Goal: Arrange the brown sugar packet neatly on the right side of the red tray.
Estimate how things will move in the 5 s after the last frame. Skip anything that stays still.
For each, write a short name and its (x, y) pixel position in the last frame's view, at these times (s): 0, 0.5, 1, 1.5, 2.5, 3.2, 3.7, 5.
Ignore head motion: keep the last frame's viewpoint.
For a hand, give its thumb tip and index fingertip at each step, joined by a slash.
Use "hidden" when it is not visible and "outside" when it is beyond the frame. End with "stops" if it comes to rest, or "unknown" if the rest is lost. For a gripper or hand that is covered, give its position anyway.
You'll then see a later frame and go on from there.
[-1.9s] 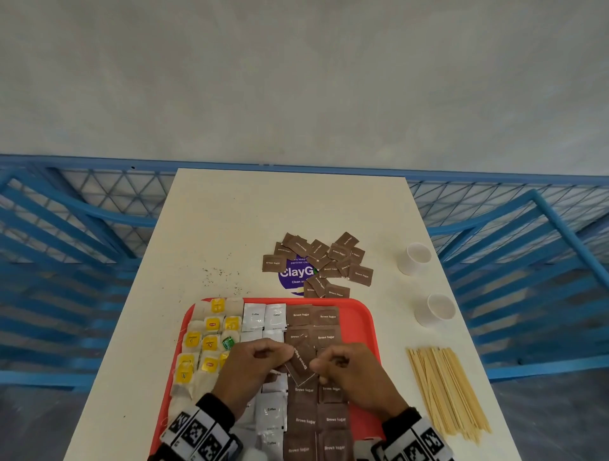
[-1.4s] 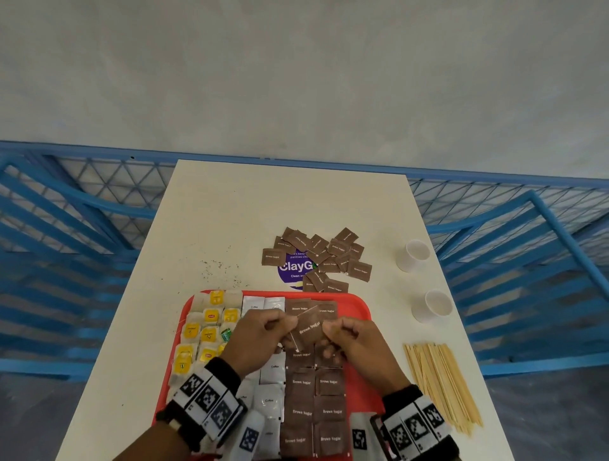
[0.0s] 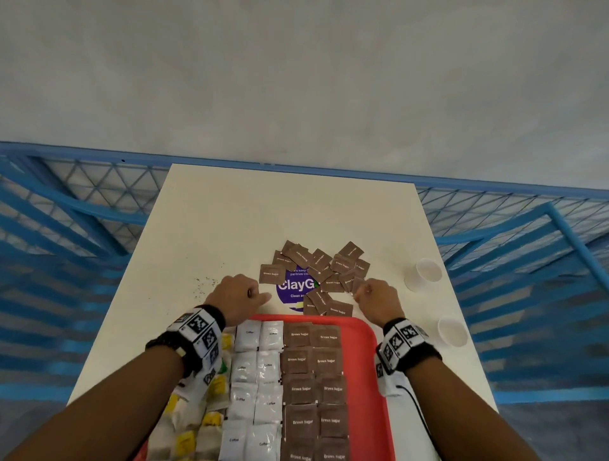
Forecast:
bunch of brown sugar packets: (319, 263) (318, 263) (319, 262) (317, 261) (273, 266) (274, 264) (235, 280) outside
left hand: (268, 293)/(248, 304) (276, 270)/(279, 259) (301, 260)/(303, 243) (299, 258)/(292, 241) (263, 277)/(259, 271) (268, 279)/(259, 277) (239, 272)/(249, 259) (306, 423)/(311, 434)
right hand: (360, 294)/(355, 299) (360, 292)/(359, 295) (344, 284)/(340, 271) (329, 269)/(340, 262) (289, 272)/(292, 264) (289, 274)/(286, 264) (292, 281)/(304, 265) (290, 451)/(302, 454)

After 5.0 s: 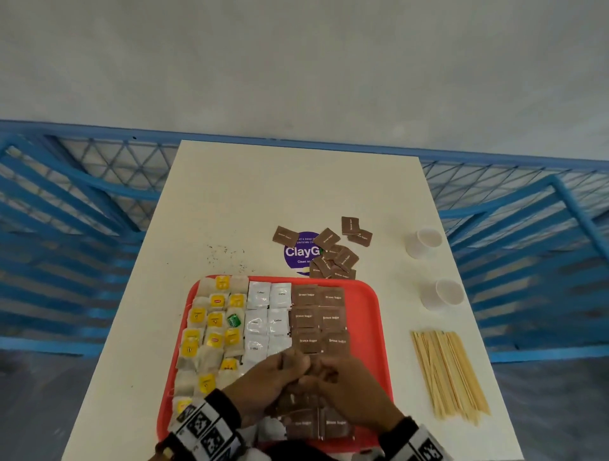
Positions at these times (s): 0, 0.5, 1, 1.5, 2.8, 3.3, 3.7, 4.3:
bunch of brown sugar packets: (290, 394) (285, 366) (292, 348) (301, 348) (280, 364) (253, 377) (242, 389) (269, 376)
brown sugar packet: hidden (318, 355) (327, 340) (340, 344) hidden hidden hidden hidden
brown sugar packet: hidden hidden hidden hidden (309, 338) (318, 374) (304, 394) hidden
left hand: (312, 361)/(317, 373) (313, 341)/(305, 351) (320, 320)/(314, 332) (322, 321)/(318, 334) (299, 338)/(289, 348) (271, 354)/(261, 368) (258, 363)/(248, 376) (292, 346)/(290, 352)
right hand: (298, 384)/(309, 387) (327, 344)/(329, 347) (339, 326)/(334, 334) (346, 342)/(344, 342) (320, 332)/(319, 343) (326, 362)/(320, 363) (314, 383)/(311, 387) (302, 348)/(306, 359)

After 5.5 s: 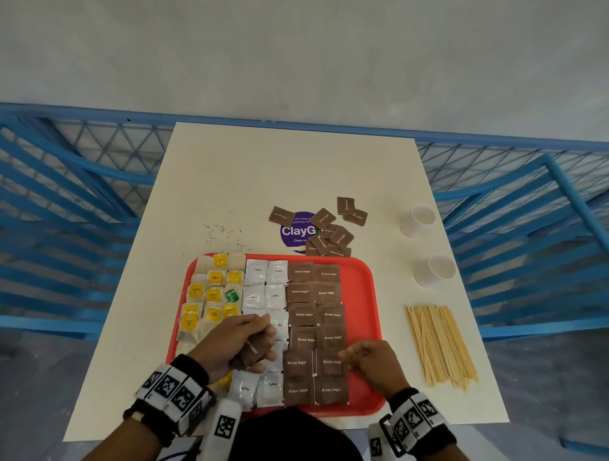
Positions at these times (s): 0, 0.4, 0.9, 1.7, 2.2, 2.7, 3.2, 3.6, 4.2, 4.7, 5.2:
bunch of brown sugar packets: (253, 350) (276, 338) (252, 358) (260, 361) (250, 380) (249, 359) (282, 328) (276, 341) (282, 344) (272, 351) hidden
brown sugar packet: hidden (292, 325) (301, 330) (302, 329) (308, 350) (301, 392) stops
brown sugar packet: hidden hidden hidden hidden hidden hidden hidden (302, 338) (328, 304) (327, 353) (331, 391)
left hand: (271, 317)/(276, 333) (290, 330)/(296, 315) (285, 334)/(280, 343) (290, 332)/(282, 345) (285, 356)/(276, 365) (268, 327)/(265, 344) (289, 316)/(294, 306) (298, 315)/(295, 323) (312, 318)/(307, 324) (295, 325)/(288, 338) (257, 297)/(262, 305)
right hand: (338, 356)/(348, 363) (312, 322)/(318, 335) (314, 320)/(317, 334) (310, 314)/(312, 340) (312, 340)/(312, 340) (308, 376)/(311, 378) (295, 325)/(299, 331) (314, 329)/(319, 336) (328, 300)/(325, 305) (337, 345)/(330, 347) (336, 373)/(348, 371)

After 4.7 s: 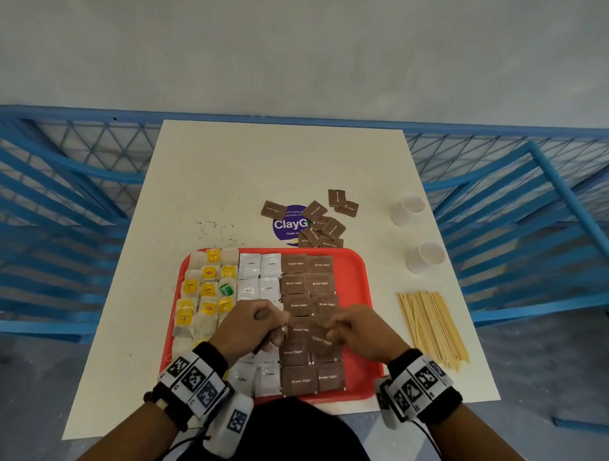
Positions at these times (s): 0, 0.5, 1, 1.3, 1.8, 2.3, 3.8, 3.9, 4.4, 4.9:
brown sugar packet: (322, 340) (327, 377) (327, 375) (327, 375) (327, 375) (327, 375) hidden hidden hidden hidden
brown sugar packet: hidden (259, 316) (294, 315) (299, 305) (310, 308) (298, 298) hidden hidden hidden hidden
brown sugar packet: (273, 210) (273, 210) (273, 210) (273, 210) (273, 210) (273, 210) (273, 210) (276, 209) (274, 216) (271, 222)
bunch of brown sugar packets: (322, 233) (322, 233) (322, 233) (322, 233) (322, 233) (322, 233) (316, 227) (315, 226) (312, 216) (310, 218)
left hand: (289, 314)/(283, 327) (250, 288)/(256, 296) (293, 296)/(288, 307) (296, 291)/(286, 285) (297, 301)/(293, 313) (286, 293)/(283, 308) (268, 217)/(261, 214) (273, 219)/(269, 207) (283, 222)/(284, 204) (270, 227)/(270, 222)
right hand: (332, 332)/(325, 335) (332, 360)/(344, 357) (302, 297)/(301, 307) (313, 299)/(313, 307) (319, 291)/(314, 298) (308, 296)/(309, 304) (305, 243)/(333, 223) (308, 245)/(331, 223) (307, 224)/(320, 214) (335, 196)/(365, 197)

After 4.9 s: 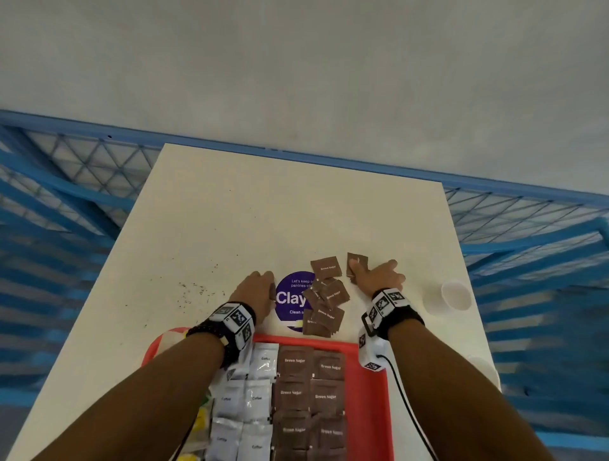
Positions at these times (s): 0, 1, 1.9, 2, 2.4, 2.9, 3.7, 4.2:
brown sugar packet: (325, 267) (325, 267) (325, 267) (331, 264) (353, 281) stops
pair of brown sugar packets: (357, 266) (286, 313) hidden hidden hidden hidden hidden hidden
bunch of brown sugar packets: (324, 306) (324, 306) (322, 305) (321, 304) (320, 298) (298, 317) (253, 334) (282, 340)
left hand: (270, 300)/(271, 293) (296, 291)/(285, 298) (283, 313)/(289, 300) (292, 303)/(292, 301) (310, 278)/(298, 294) (308, 286)/(314, 301) (272, 320)/(275, 310) (305, 326)/(292, 333)
right hand: (355, 264)/(391, 268) (310, 321)/(300, 318) (318, 295)/(337, 276) (318, 299)/(330, 284) (325, 295)/(327, 306) (306, 303)/(310, 301) (319, 330)/(330, 307) (309, 318)/(312, 317)

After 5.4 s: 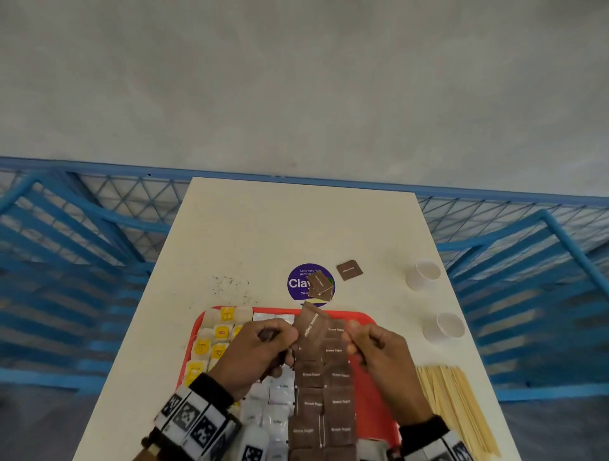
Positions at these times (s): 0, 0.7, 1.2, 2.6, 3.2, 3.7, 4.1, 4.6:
bunch of brown sugar packets: (278, 354) (290, 392) (296, 368) (291, 358) (279, 344) (280, 350) (279, 376) (259, 378)
brown sugar packet: (311, 326) (325, 421) (329, 339) (336, 330) stops
brown sugar packet: hidden hidden hidden (315, 371) (317, 346) (320, 363) (317, 366) (315, 356)
left hand: (297, 332)/(297, 349) (317, 407)/(308, 413) (314, 341)/(309, 353) (320, 356)/(321, 353) (305, 335)/(303, 347) (305, 341)/(301, 359) (301, 348)/(300, 366) (282, 373)/(275, 389)
right hand: (352, 324)/(345, 347) (318, 392)/(323, 403) (339, 340)/(341, 352) (332, 372)/(333, 374) (334, 357)/(332, 366) (334, 345)/(333, 352) (328, 368)/(328, 376) (324, 357)/(327, 366)

